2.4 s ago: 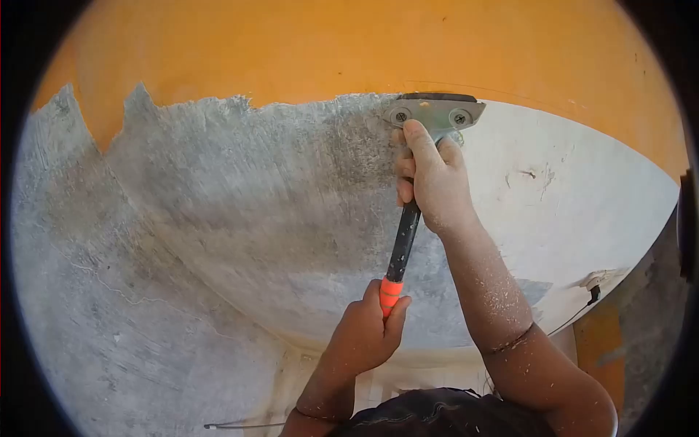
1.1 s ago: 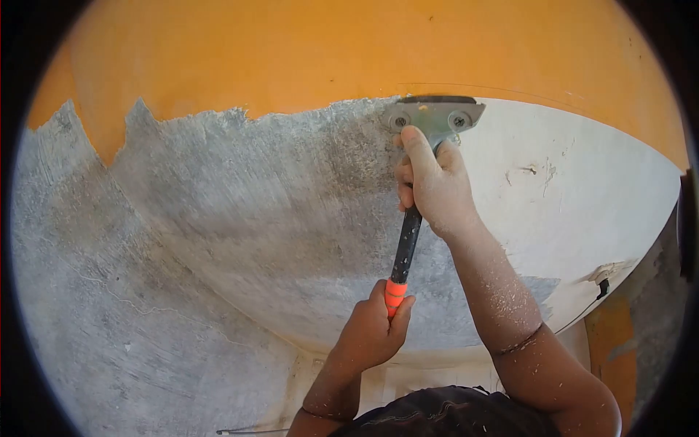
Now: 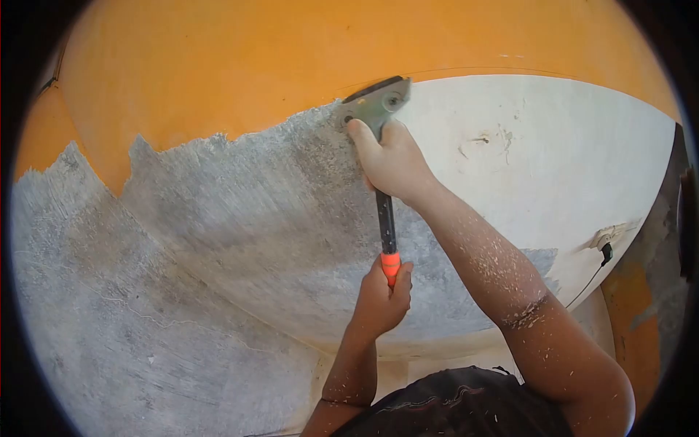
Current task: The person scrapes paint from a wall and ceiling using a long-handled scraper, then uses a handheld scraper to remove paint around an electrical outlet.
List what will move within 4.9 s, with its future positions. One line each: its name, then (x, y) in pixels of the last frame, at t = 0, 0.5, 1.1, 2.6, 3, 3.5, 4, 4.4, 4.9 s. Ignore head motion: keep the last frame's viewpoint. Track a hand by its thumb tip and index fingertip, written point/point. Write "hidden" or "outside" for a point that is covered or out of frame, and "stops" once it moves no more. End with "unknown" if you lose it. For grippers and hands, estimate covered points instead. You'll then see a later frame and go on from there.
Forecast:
paint scraper with black and orange handle: (382, 180) (455, 300) (493, 311) (505, 304) (507, 305) (511, 295) (511, 294) (511, 283) (505, 308)
left hand: (408, 267)/(405, 272) (447, 342)/(439, 348) (480, 352)/(471, 358) (503, 346)/(496, 358) (507, 346)/(501, 358) (510, 334)/(504, 347) (510, 331)/(502, 343) (508, 323)/(501, 338) (504, 347)/(496, 360)
right hand: (355, 128)/(368, 151) (461, 278)/(457, 284) (512, 277)/(500, 297) (513, 264)/(511, 287) (513, 263)/(512, 285) (516, 250)/(517, 275) (518, 249)/(517, 274) (519, 240)/(517, 266) (511, 266)/(511, 291)

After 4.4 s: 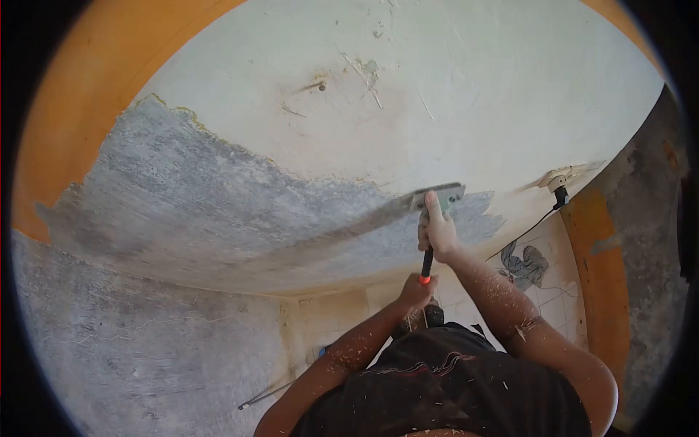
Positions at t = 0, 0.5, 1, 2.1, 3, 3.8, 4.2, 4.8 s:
paint scraper with black and orange handle: (431, 237) (430, 262) (423, 249) (423, 240) (414, 266) (413, 260) (411, 256) (409, 254)
left hand: (437, 276)/(431, 292) (437, 299)/(430, 313) (431, 282)/(426, 298) (427, 280)/(420, 292) (433, 298)/(431, 308) (429, 292)/(427, 308) (427, 288)/(424, 301) (427, 287)/(424, 301)
right hand: (433, 192)/(434, 223) (429, 218)/(432, 248) (419, 200)/(422, 230) (420, 201)/(419, 227) (402, 235)/(416, 256) (396, 226)/(408, 248) (389, 219)/(407, 234) (389, 219)/(409, 237)

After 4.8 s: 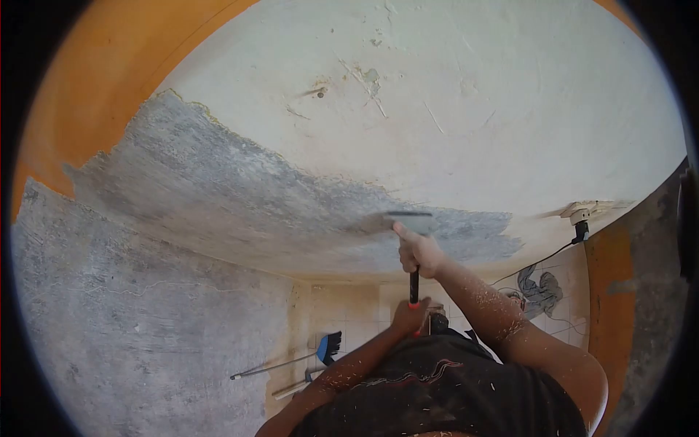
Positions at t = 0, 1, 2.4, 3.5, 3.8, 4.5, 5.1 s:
paint scraper with black and orange handle: (414, 262) (407, 237) (465, 271) (464, 266) (468, 271) (468, 265) (464, 260)
left hand: (428, 298)/(422, 311) (419, 276)/(410, 292) (458, 310)/(448, 320) (457, 306)/(445, 318) (463, 310)/(453, 321) (462, 311)/(452, 320) (459, 306)/(449, 317)
right hand: (397, 225)/(415, 246) (394, 196)/(403, 228) (482, 233)/(470, 262) (479, 228)/(468, 259) (484, 232)/(474, 262) (482, 232)/(471, 262) (475, 222)/(465, 255)

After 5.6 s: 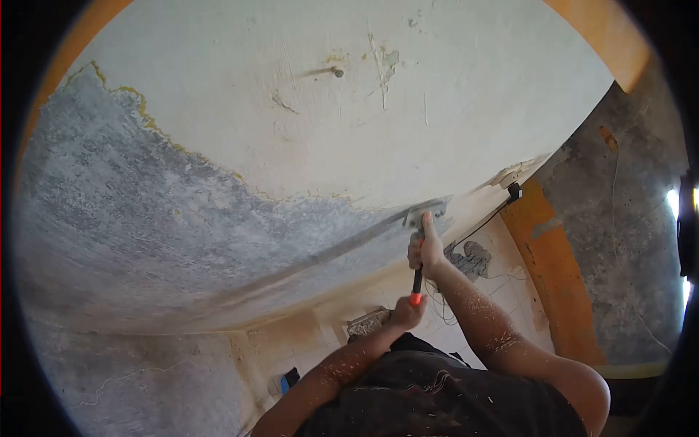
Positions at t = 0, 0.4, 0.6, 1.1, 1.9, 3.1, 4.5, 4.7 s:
paint scraper with black and orange handle: (421, 253) (425, 254) (430, 249) (428, 248) (420, 269) (410, 261) (404, 260) (405, 273)
left hand: (427, 298)/(421, 307) (428, 298)/(422, 311) (431, 294)/(423, 309) (429, 297)/(420, 311) (425, 302)/(418, 315) (408, 301)/(398, 314) (419, 288)/(419, 301) (421, 295)/(420, 307)
right hand: (430, 212)/(427, 246) (433, 213)/(431, 246) (445, 205)/(439, 238) (443, 205)/(437, 238) (437, 217)/(434, 250) (428, 224)/(419, 250) (390, 234)/(396, 240) (387, 246)/(391, 250)

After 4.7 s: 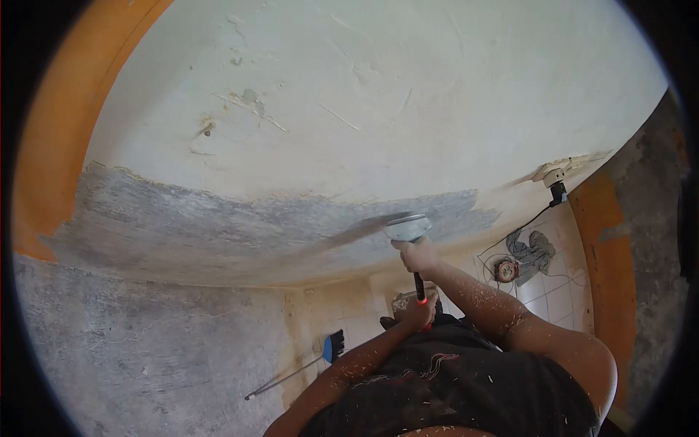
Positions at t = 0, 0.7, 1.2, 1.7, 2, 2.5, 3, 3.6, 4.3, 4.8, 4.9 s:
paint scraper with black and orange handle: (415, 265) (418, 264) (413, 255) (415, 260) (405, 245) (413, 265) (417, 270) (421, 254) (419, 250) (411, 243) (416, 253)
left hand: (435, 290)/(431, 303) (441, 292)/(434, 304) (440, 285)/(433, 296) (439, 291)/(434, 304) (433, 274)/(427, 288) (439, 296)/(434, 307) (442, 297)/(434, 310) (445, 281)/(437, 295) (447, 279)/(439, 293) (436, 273)/(428, 287) (439, 284)/(431, 297)
right hand: (393, 237)/(397, 242) (396, 234)/(402, 241) (386, 232)/(393, 239) (390, 235)/(392, 240) (372, 221)/(373, 221) (388, 240)/(392, 248) (394, 239)/(400, 247) (397, 224)/(407, 232) (396, 223)/(400, 232) (382, 219)/(386, 223) (393, 227)/(395, 229)

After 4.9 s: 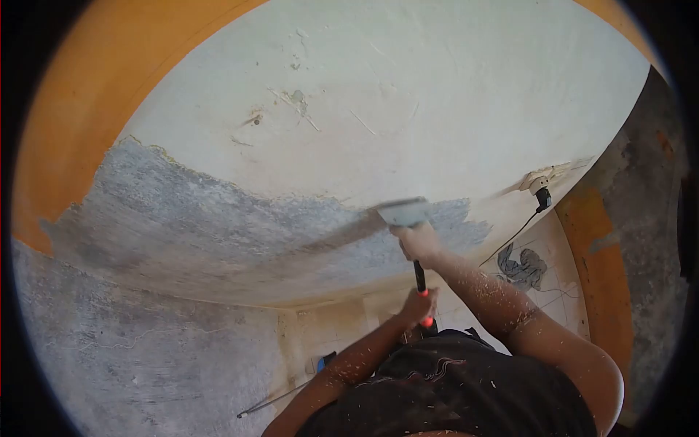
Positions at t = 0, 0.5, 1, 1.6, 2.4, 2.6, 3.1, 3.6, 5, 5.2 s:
paint scraper with black and orange handle: (416, 258) (419, 275) (411, 259) (410, 259) (394, 250) (405, 272) (409, 261) (436, 277) (444, 252) (445, 259)
left hand: (437, 288)/(430, 301) (441, 308)/(433, 319) (439, 286)/(431, 300) (435, 284)/(429, 299) (421, 277)/(414, 289) (430, 298)/(424, 311) (432, 290)/(424, 303) (429, 309)/(423, 315) (462, 282)/(458, 293) (461, 292)/(456, 300)
right hand: (395, 232)/(397, 235) (399, 249)/(402, 253) (389, 237)/(396, 245) (384, 232)/(385, 231) (368, 223)/(367, 224) (380, 248)/(388, 256) (383, 232)/(392, 240) (426, 248)/(434, 256) (430, 227)/(426, 224) (431, 228)/(427, 222)

